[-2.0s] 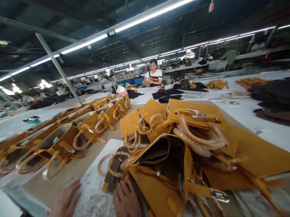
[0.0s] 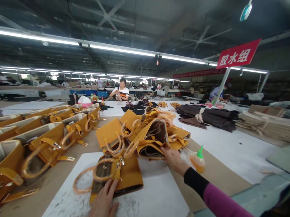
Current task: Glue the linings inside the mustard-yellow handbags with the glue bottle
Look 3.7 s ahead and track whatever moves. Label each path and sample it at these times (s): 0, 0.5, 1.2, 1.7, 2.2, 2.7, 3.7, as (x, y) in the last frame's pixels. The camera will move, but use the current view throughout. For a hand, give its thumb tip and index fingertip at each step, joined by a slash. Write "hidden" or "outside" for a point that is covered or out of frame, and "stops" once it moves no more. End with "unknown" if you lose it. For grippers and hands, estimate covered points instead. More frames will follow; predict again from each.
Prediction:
glue bottle with green nozzle: (198, 162) (198, 162) (196, 156) (206, 170) (177, 195) outside hidden
white cloth: (186, 156) (186, 156) (186, 156) (186, 156) (186, 156) (186, 156) (179, 194)
left hand: (110, 201)/(116, 181) (121, 190)/(122, 175) (131, 162)/(136, 150) (142, 174)/(142, 164) (187, 201)/(172, 175) (161, 204)/(164, 207) unknown
right hand: (164, 157)/(160, 152) (167, 173)/(162, 163) (190, 159)/(194, 153) (201, 170)/(203, 164) (173, 207)/(171, 190) (191, 167)/(189, 168) (189, 195)/(181, 184)

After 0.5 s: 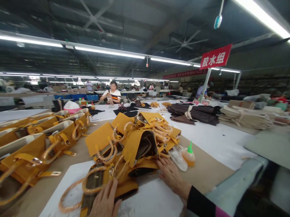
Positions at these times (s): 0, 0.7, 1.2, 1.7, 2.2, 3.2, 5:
glue bottle with green nozzle: (188, 157) (186, 152) (195, 164) (169, 193) outside hidden hidden
white cloth: (179, 159) (179, 159) (179, 159) (179, 159) (179, 159) (171, 192) hidden
left hand: (114, 199)/(115, 182) (123, 167)/(129, 153) (135, 178)/(135, 167) (178, 197)/(164, 174) (155, 205)/(158, 208) unknown
right hand: (160, 172)/(155, 163) (181, 155)/(184, 148) (190, 164)/(192, 158) (166, 206)/(164, 189) (182, 163)/(180, 164) (180, 191)/(173, 182) unknown

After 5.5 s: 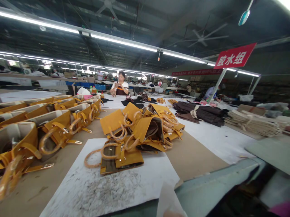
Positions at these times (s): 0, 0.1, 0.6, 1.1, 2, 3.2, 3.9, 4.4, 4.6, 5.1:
glue bottle with green nozzle: hidden hidden outside outside (131, 216) outside outside outside outside outside
white cloth: hidden hidden (156, 183) (155, 199) (151, 206) outside outside outside (168, 204) outside

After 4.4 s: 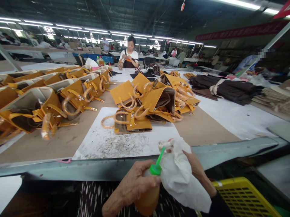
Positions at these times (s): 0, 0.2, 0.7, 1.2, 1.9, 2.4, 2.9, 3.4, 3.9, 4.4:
glue bottle with green nozzle: (148, 192) (147, 195) (151, 195) (142, 197) (147, 202) (140, 203) (146, 179) (160, 156) (182, 144) (172, 137)
white cloth: (180, 173) (181, 159) (172, 168) (201, 153) (174, 166) (202, 138) (219, 121) stops
mustard-yellow handbag: (132, 122) (132, 122) (132, 122) (132, 122) (132, 122) (132, 122) (132, 122) (132, 122) (132, 122) (121, 134)
left hand: (159, 181)/(162, 179) (154, 183)/(161, 187) (160, 185)/(166, 190) (143, 175)/(155, 190) (148, 180)/(162, 199) (142, 182)/(153, 195) (148, 167)/(151, 168) (167, 164)/(161, 143) (113, 123)/(118, 122) (118, 117)/(113, 118)
right hand: (170, 148)/(172, 148) (177, 141)/(177, 142) (166, 158)/(162, 157) (192, 141)/(190, 135) (163, 152)/(162, 154) unknown

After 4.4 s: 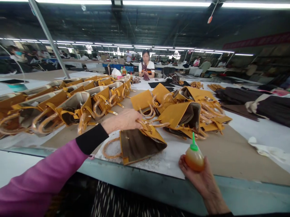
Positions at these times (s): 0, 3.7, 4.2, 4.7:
glue bottle with green nozzle: (194, 157) (145, 112) (138, 119) (133, 121)
mustard-yellow handbag: (141, 143) (121, 148) (113, 157) (121, 154)
left hand: (140, 125)/(136, 125) (107, 124)/(111, 122) (90, 142)/(91, 136) (111, 135)/(105, 132)
right hand: (201, 154)/(189, 153) (147, 99)/(142, 102) (141, 109)/(137, 112) (135, 109)/(132, 114)

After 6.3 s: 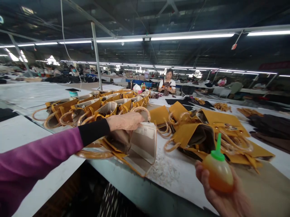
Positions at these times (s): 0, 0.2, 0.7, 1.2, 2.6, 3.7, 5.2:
glue bottle with green nozzle: (217, 171) (212, 179) (210, 158) (203, 145) (188, 140) (187, 140) (180, 155)
right hand: (216, 170)/(202, 162) (218, 173)/(201, 167) (211, 163)/(216, 149) (201, 145)/(209, 136) (188, 138)/(194, 132) (186, 140)/(193, 133) (179, 154)/(184, 147)

